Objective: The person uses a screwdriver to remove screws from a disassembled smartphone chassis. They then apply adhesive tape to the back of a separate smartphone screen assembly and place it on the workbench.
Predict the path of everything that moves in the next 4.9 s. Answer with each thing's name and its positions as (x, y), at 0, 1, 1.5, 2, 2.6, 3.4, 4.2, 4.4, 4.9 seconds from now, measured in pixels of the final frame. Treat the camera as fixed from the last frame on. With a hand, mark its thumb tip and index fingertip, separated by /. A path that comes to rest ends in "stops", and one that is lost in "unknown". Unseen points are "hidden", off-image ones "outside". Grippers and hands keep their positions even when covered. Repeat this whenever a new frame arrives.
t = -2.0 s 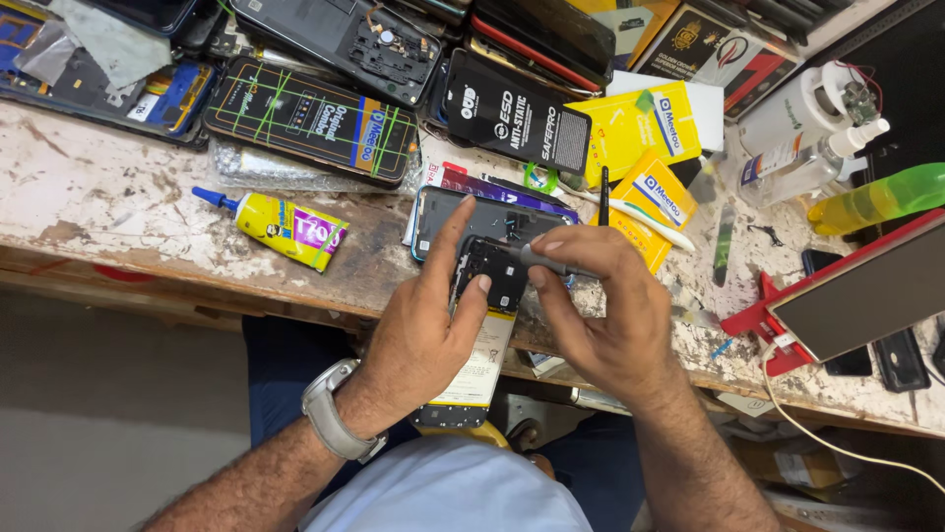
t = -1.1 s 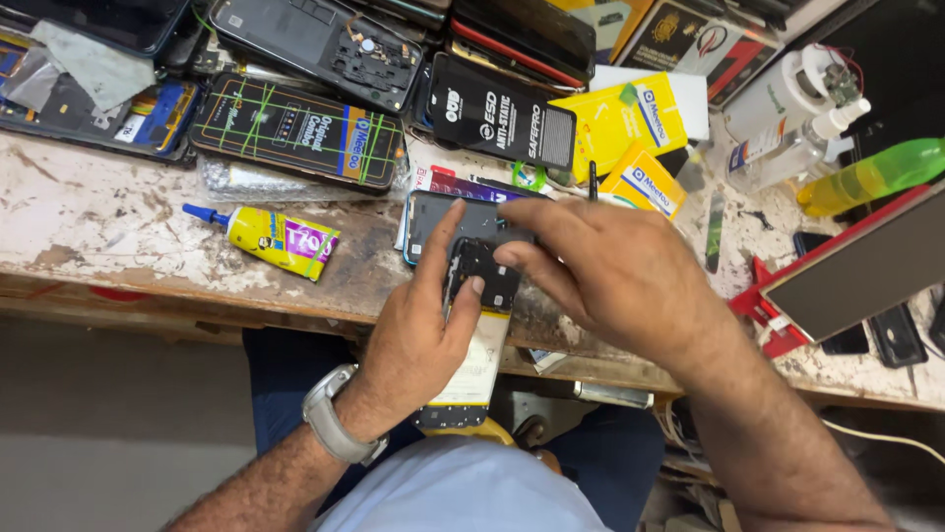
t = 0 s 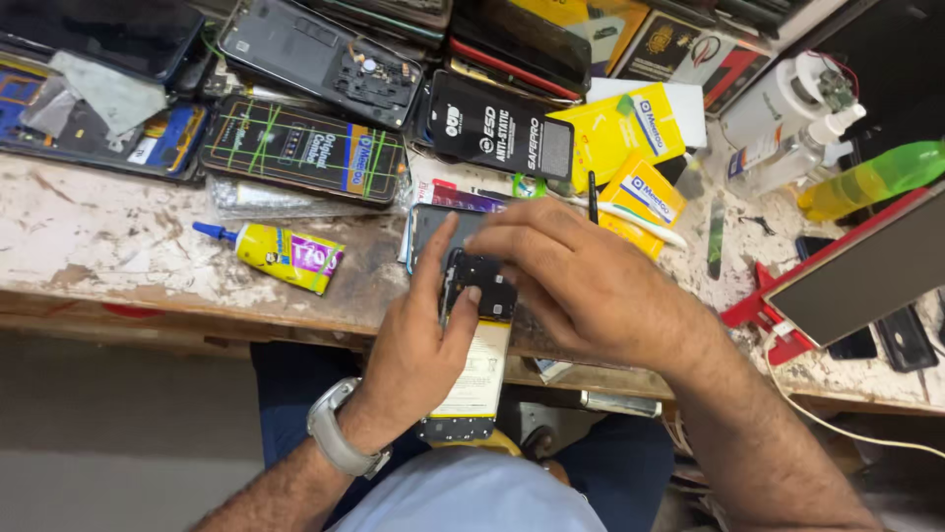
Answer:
opened smartphone chassis with battery: (475, 346) (394, 312) (411, 311) (444, 320) (447, 322) (446, 334) (446, 341) (447, 340) (457, 341)
silver precision screwdriver: hidden (571, 216) (524, 235) (533, 276) (528, 285) (497, 283) (482, 273) (486, 271) (475, 272)
left hand: (477, 287)/(451, 196) (383, 271)/(335, 186) (407, 278)/(384, 212) (456, 281)/(466, 268) (453, 277)/(463, 273) (449, 300)/(412, 198) (455, 310)/(421, 207) (453, 307)/(419, 204) (455, 307)/(412, 208)
right hand: (514, 281)/(488, 246) (561, 216)/(567, 194) (502, 237)/(506, 218) (534, 285)/(546, 260) (525, 297)/(534, 273) (501, 295)/(505, 275) (487, 290)/(525, 271) (500, 292)/(543, 281) (478, 319)/(482, 271)

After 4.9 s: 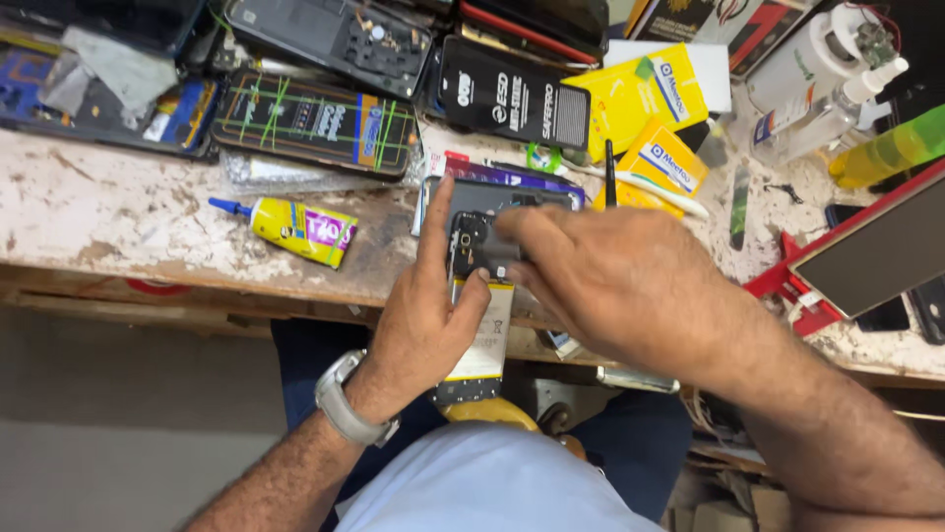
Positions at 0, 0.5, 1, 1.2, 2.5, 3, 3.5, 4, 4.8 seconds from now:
opened smartphone chassis with battery: (481, 310) (480, 307) (481, 307) (484, 311) (454, 240) (464, 245) (465, 246) (472, 252) (480, 265)
silver precision screwdriver: (505, 236) hidden hidden hidden (585, 227) (554, 245) (552, 249) (566, 240) (529, 234)
left hand: (480, 277)/(438, 172) (480, 280)/(439, 174) (480, 279)/(439, 173) (484, 276)/(445, 165) (473, 240)/(473, 212) (486, 242)/(491, 229) (482, 239)/(489, 233) (474, 238)/(442, 148) (482, 261)/(445, 155)
right hand: (507, 285)/(512, 236) (507, 270)/(490, 235) (521, 282)/(481, 230) (520, 289)/(476, 238) (572, 233)/(585, 216) (554, 259)/(574, 247) (552, 262)/(573, 250) (568, 254)/(588, 243) (531, 258)/(535, 213)

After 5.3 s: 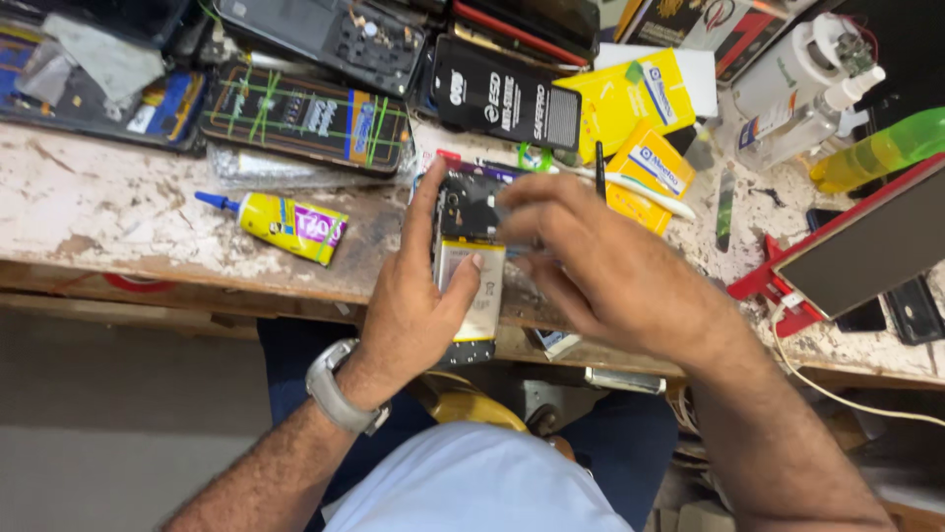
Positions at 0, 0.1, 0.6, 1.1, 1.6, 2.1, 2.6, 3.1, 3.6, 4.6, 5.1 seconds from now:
opened smartphone chassis with battery: (471, 266) (476, 266) (470, 262) (474, 263) (438, 236) (441, 235) (443, 244) (451, 251) (453, 250) (465, 264) (470, 268)
silver precision screwdriver: (509, 222) (512, 222) (522, 226) (560, 213) (585, 204) (576, 210) (578, 217) (554, 241) (555, 246) (602, 193) (584, 207)
left hand: (472, 260)/(429, 157) (475, 259)/(434, 155) (469, 257)/(424, 156) (475, 257)/(431, 151) (434, 224)/(366, 136) (439, 225)/(391, 152) (445, 230)/(430, 179) (466, 235)/(473, 218) (464, 235)/(470, 230) (472, 244)/(481, 202) (479, 253)/(491, 210)
right hand: (522, 267)/(523, 238) (517, 239)/(522, 211) (525, 257)/(524, 217) (519, 249)/(512, 213) (576, 204)/(597, 181) (563, 210)/(582, 190) (565, 217)/(590, 195) (545, 251)/(578, 224) (542, 256)/(576, 232) (613, 209)/(640, 192) (588, 220)/(608, 202)

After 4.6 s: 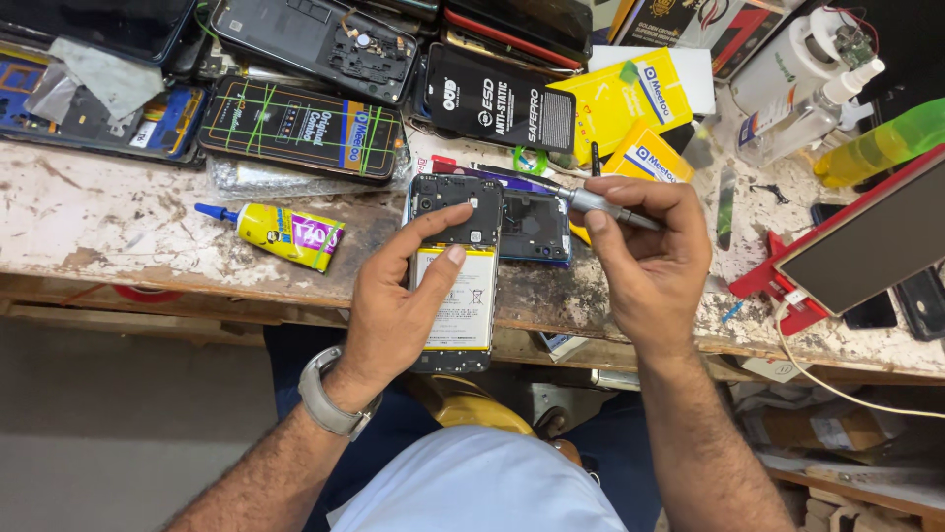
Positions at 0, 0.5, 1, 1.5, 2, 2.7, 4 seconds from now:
opened smartphone chassis with battery: (453, 273) (458, 277) (461, 280) (458, 284) (457, 282) (455, 281) (420, 252)
silver precision screwdriver: (585, 199) (564, 214) (535, 216) (535, 192) (533, 175) hidden (557, 222)
left hand: (459, 254)/(467, 213) (466, 262)/(477, 220) (468, 265)/(479, 222) (469, 269)/(478, 225) (464, 264)/(474, 219) (460, 262)/(468, 220) (415, 232)/(420, 201)
right hand: (597, 215)/(622, 198) (570, 227)/(586, 209) (547, 241)/(548, 221) (531, 207)/(539, 177) (520, 188)/(537, 156) (506, 199)/(511, 150) (541, 221)/(559, 205)

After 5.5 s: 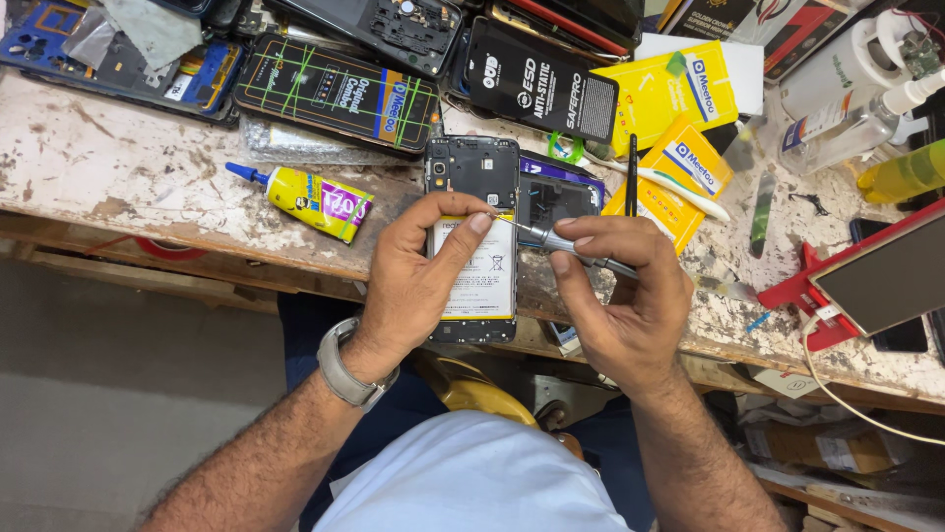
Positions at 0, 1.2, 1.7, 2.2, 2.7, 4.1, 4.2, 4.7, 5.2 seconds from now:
opened smartphone chassis with battery: (472, 239) (486, 253) (484, 256) (488, 257) (490, 255) (466, 234) (466, 234) (473, 241) (474, 242)
silver precision screwdriver: (569, 245) (577, 240) (553, 239) (557, 230) (574, 214) (596, 198) (597, 196) (573, 236) (562, 240)
left hand: (482, 224)/(487, 218) (494, 249)/(505, 195) (497, 254)/(510, 201) (496, 254)/(508, 199) (498, 249)/(507, 197) (473, 227)/(477, 181) (473, 227)/(477, 183) (490, 227)/(498, 215) (486, 227)/(492, 223)
right hand: (561, 256)/(589, 246) (582, 256)/(606, 242) (563, 258)/(573, 234) (566, 235)/(572, 211) (560, 235)/(575, 189) (577, 197)/(596, 184) (579, 197)/(598, 183) (563, 248)/(593, 233) (555, 254)/(585, 240)

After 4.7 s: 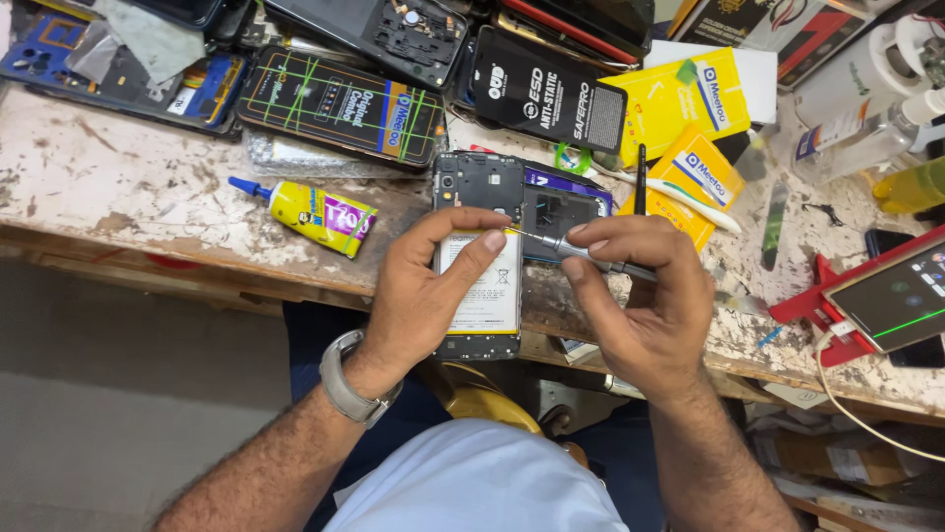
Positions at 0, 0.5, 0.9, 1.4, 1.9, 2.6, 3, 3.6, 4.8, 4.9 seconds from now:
opened smartphone chassis with battery: (478, 256) (480, 257) (478, 256) (478, 258) (479, 260) (496, 277) stops
silver precision screwdriver: (582, 253) (571, 257) (571, 262) (572, 263) (577, 262) (546, 259) (526, 259) hidden hidden hidden
left hand: (496, 242)/(504, 228) (492, 242)/(498, 237) (490, 241)/(497, 236) (491, 240)/(498, 235) (493, 244)/(504, 218) (497, 270)/(449, 155) (500, 272)/(453, 158) (498, 274)/(452, 161) (498, 268)/(457, 158) (500, 256)/(452, 156)
right hand: (572, 265)/(604, 251) (564, 270)/(595, 258) (561, 271)/(594, 261) (563, 274)/(595, 264) (568, 273)/(600, 264) (546, 277)/(572, 263) (534, 276)/(545, 263) (524, 276)/(510, 237) (505, 262)/(508, 225) (517, 254)/(521, 212)

